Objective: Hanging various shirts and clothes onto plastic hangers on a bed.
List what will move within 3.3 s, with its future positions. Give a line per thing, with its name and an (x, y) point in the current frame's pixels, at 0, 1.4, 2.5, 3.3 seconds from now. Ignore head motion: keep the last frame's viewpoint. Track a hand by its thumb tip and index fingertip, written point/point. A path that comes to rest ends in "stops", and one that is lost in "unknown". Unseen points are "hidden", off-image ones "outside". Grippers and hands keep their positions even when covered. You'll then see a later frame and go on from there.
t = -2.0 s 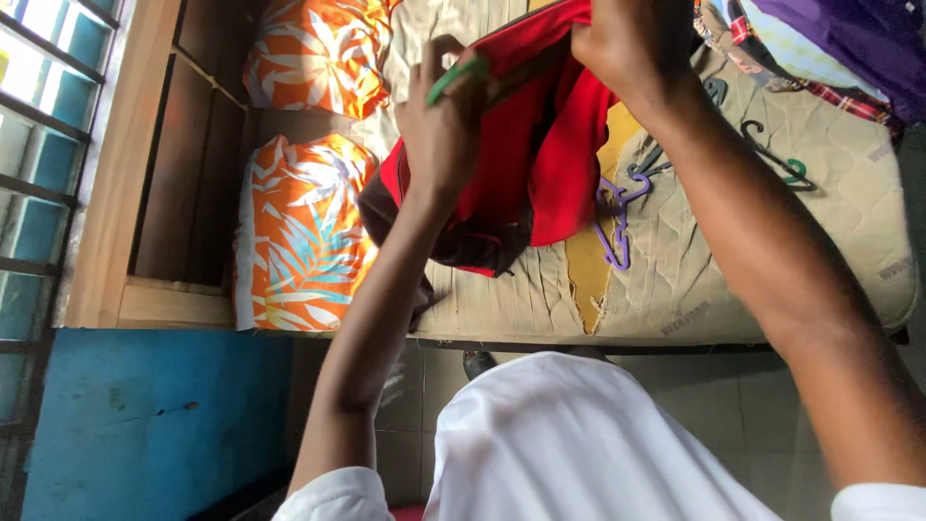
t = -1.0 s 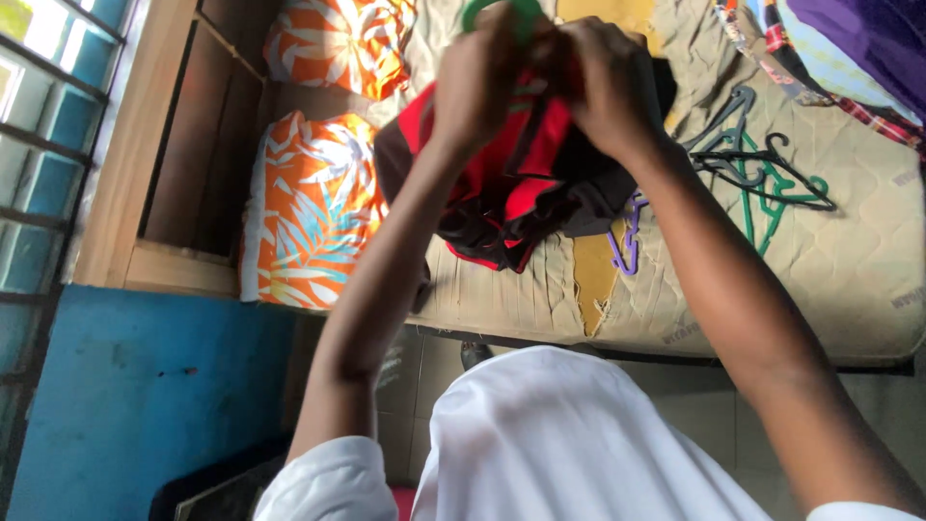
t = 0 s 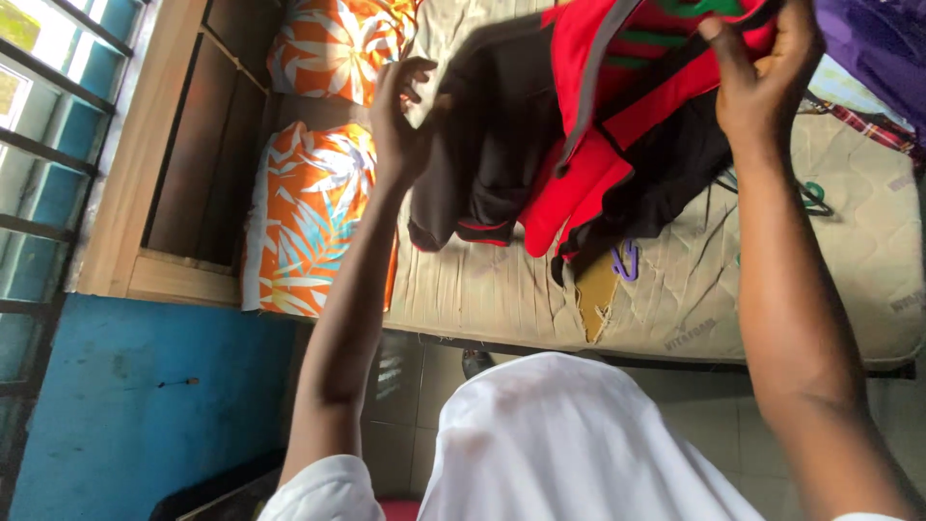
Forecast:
red and black jacket: (586, 137) (582, 186) (586, 207) (591, 240)
green plastic hanger: (666, 22) (565, 131) (612, 143) (612, 182)
left hand: (447, 95)/(432, 68) (544, 116)/(532, 90) (535, 133)/(532, 128) (577, 192)/(574, 161)
right hand: (701, 27)/outside (659, 105)/(665, 98) (646, 103)/(642, 108) (638, 133)/(631, 140)

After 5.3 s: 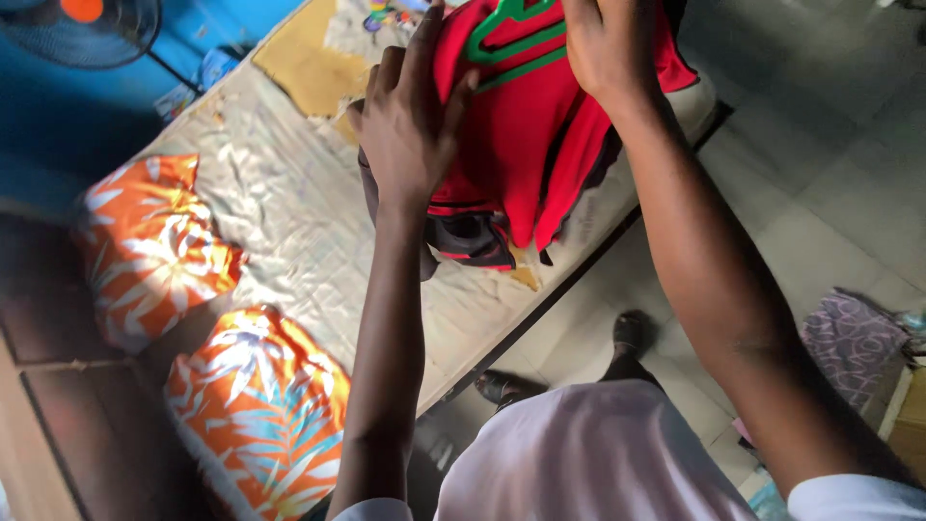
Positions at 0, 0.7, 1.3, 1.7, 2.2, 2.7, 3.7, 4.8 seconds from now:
red and black jacket: (518, 145) (723, 52) outside outside outside outside outside outside
green plastic hanger: (521, 32) outside outside outside outside outside outside outside
left hand: (468, 80)/(429, 9) outside outside outside outside outside outside outside

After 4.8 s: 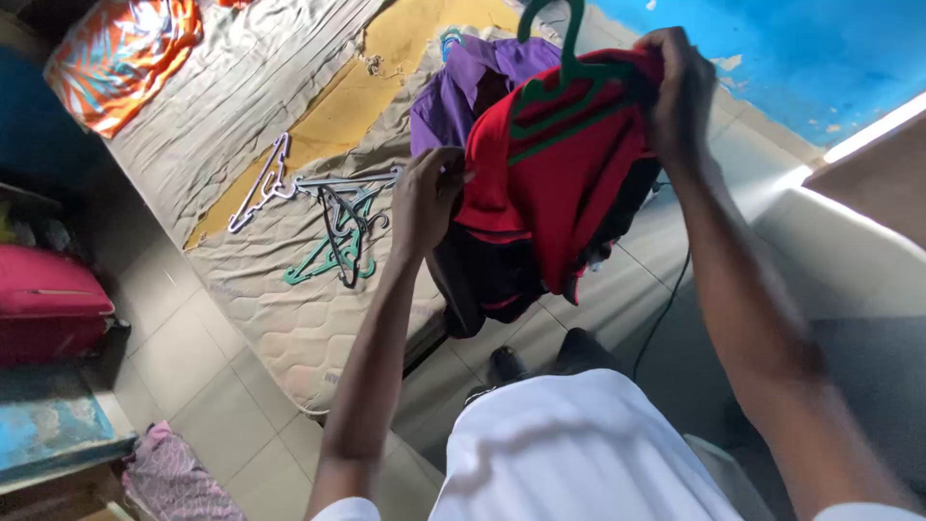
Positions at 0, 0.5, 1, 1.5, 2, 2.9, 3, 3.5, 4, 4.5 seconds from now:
red and black jacket: (553, 188) (540, 166) (564, 189) (566, 200) (579, 182) stops
green plastic hanger: (572, 90) (519, 50) (527, 82) (521, 92) (554, 60) hidden hidden hidden hidden hidden
left hand: (469, 171)/(459, 151) (463, 109)/(455, 104) (471, 135)/(465, 129) (504, 164)/(479, 139) (514, 195)/(489, 167) (360, 287)/(302, 271) (328, 302)/(279, 287) (228, 328)/(202, 301) (122, 315)/(105, 293) (77, 266)/(79, 256)
right hand: (621, 65)/(643, 52) (569, 45)/(572, 27) (559, 81)/(564, 60) (544, 103)/(553, 71) (537, 146)/(538, 115) (306, 253)/(310, 260) (286, 280)/(287, 280) (189, 284)/(205, 296) (118, 289)/(121, 287) (51, 249)/(70, 249)

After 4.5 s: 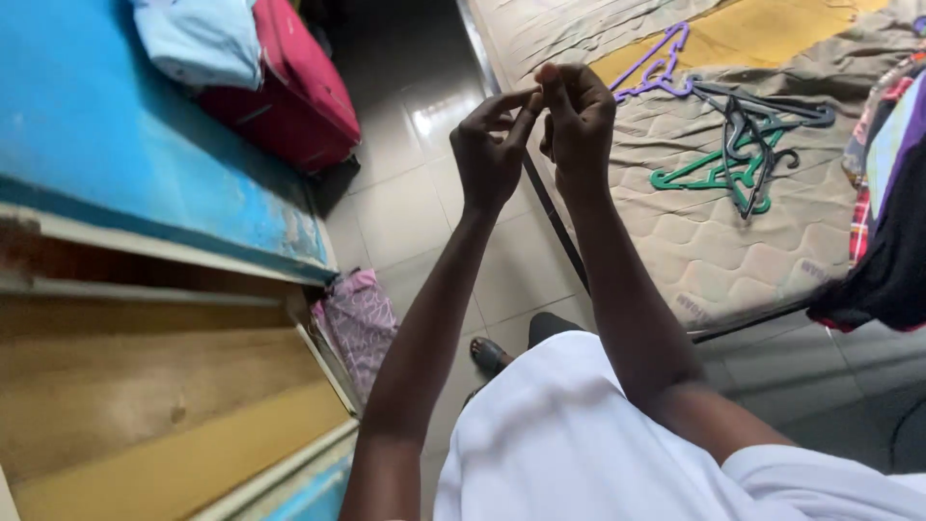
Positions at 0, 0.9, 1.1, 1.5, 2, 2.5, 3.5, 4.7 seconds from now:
purple plastic hanger: (655, 68) (655, 68) (655, 68) (655, 68) (655, 68) (532, 6) outside (552, 18)
black plastic hanger: (750, 156) (750, 156) (750, 156) (750, 156) (750, 156) (750, 156) (603, 135) (530, 41)
green plastic hanger: (716, 174) (716, 174) (716, 174) (716, 174) (716, 174) (716, 174) (716, 174) (620, 223)
left hand: (538, 105)/(533, 95) (523, 55)/(536, 28) (527, 51)/(542, 28) (491, 9)/outside (499, 18)/(507, 20) (516, 54)/(526, 31) outside (568, 33)/(580, 35)
right hand: (550, 75)/(545, 83) (561, 12)/(548, 26) (563, 14)/(554, 28) (565, 46)/(565, 59) (514, 101)/(523, 113) (493, 109)/(507, 101) (584, 184)/(594, 196) (569, 246)/(572, 254)

